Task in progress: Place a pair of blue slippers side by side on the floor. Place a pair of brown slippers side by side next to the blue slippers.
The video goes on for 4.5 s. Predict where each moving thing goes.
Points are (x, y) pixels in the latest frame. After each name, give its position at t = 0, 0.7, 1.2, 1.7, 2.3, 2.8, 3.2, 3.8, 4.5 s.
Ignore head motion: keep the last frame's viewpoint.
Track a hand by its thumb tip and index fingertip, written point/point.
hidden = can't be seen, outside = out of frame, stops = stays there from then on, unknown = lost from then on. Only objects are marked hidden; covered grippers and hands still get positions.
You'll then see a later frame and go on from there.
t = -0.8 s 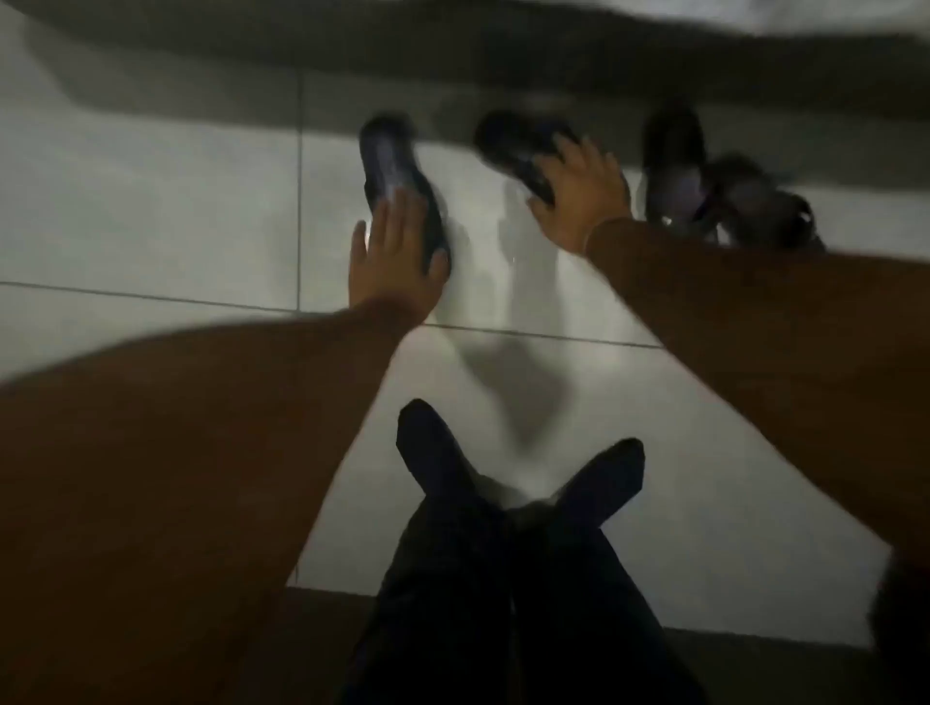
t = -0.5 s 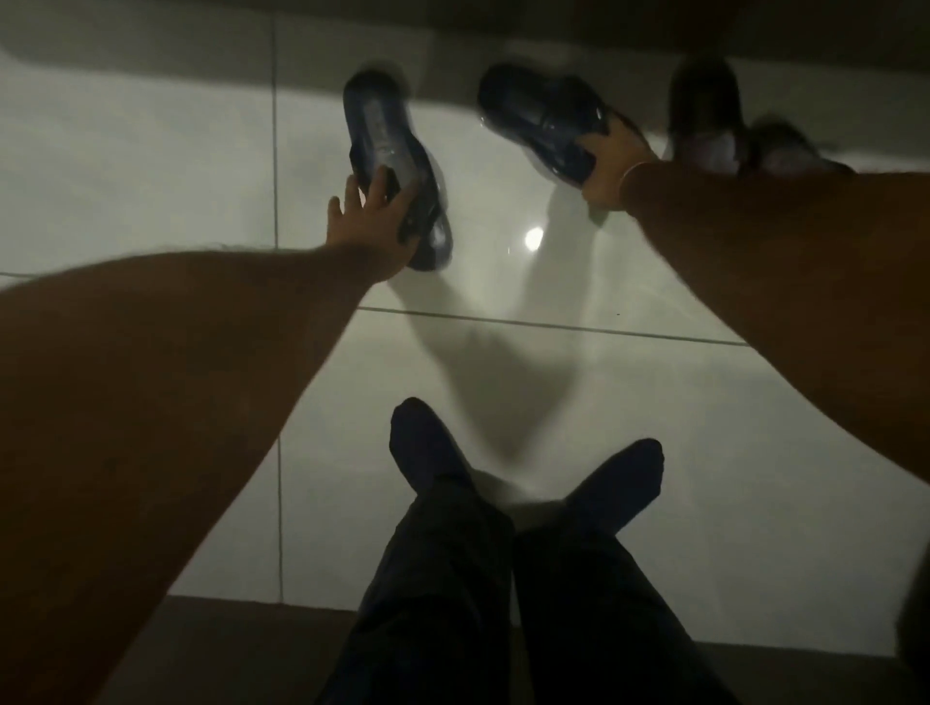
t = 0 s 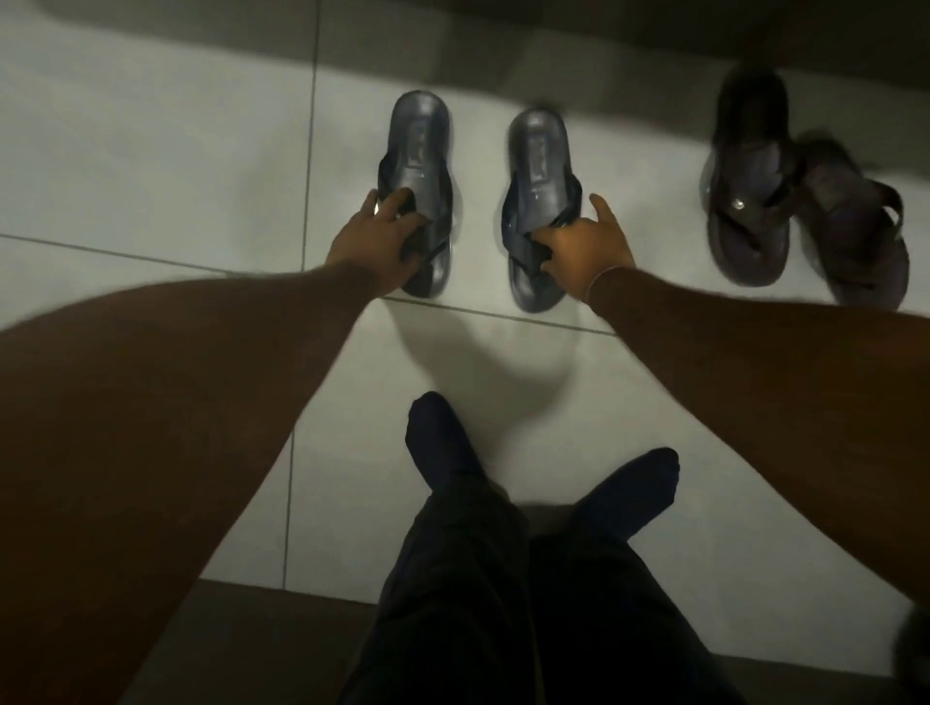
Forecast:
blue flip-flop slipper: (539, 206) (491, 207) (495, 202) (498, 194) stops
brown flip-flop slipper: (751, 177) (751, 177) (751, 177) (751, 177) (751, 177) (699, 225) (694, 236) stops
brown flip-flop slipper: (852, 222) (852, 222) (852, 222) (852, 222) (862, 223) (825, 245) (809, 256) stops
left hand: (412, 262)/(422, 223) (411, 273)/(421, 227) (413, 268)/(426, 217) (471, 311)/(482, 232) (743, 255)/(747, 184) (702, 273)/(692, 226) (683, 280)/(691, 233) (683, 295)/(682, 248) (683, 289)/(683, 240)
right hand: (548, 260)/(538, 238) (487, 255)/(483, 231) (487, 253)/(482, 232) (611, 273)/(619, 225) (846, 253)/(876, 206) (784, 281)/(806, 246) (762, 293)/(826, 245) (763, 287)/(832, 248) (756, 292)/(830, 255)

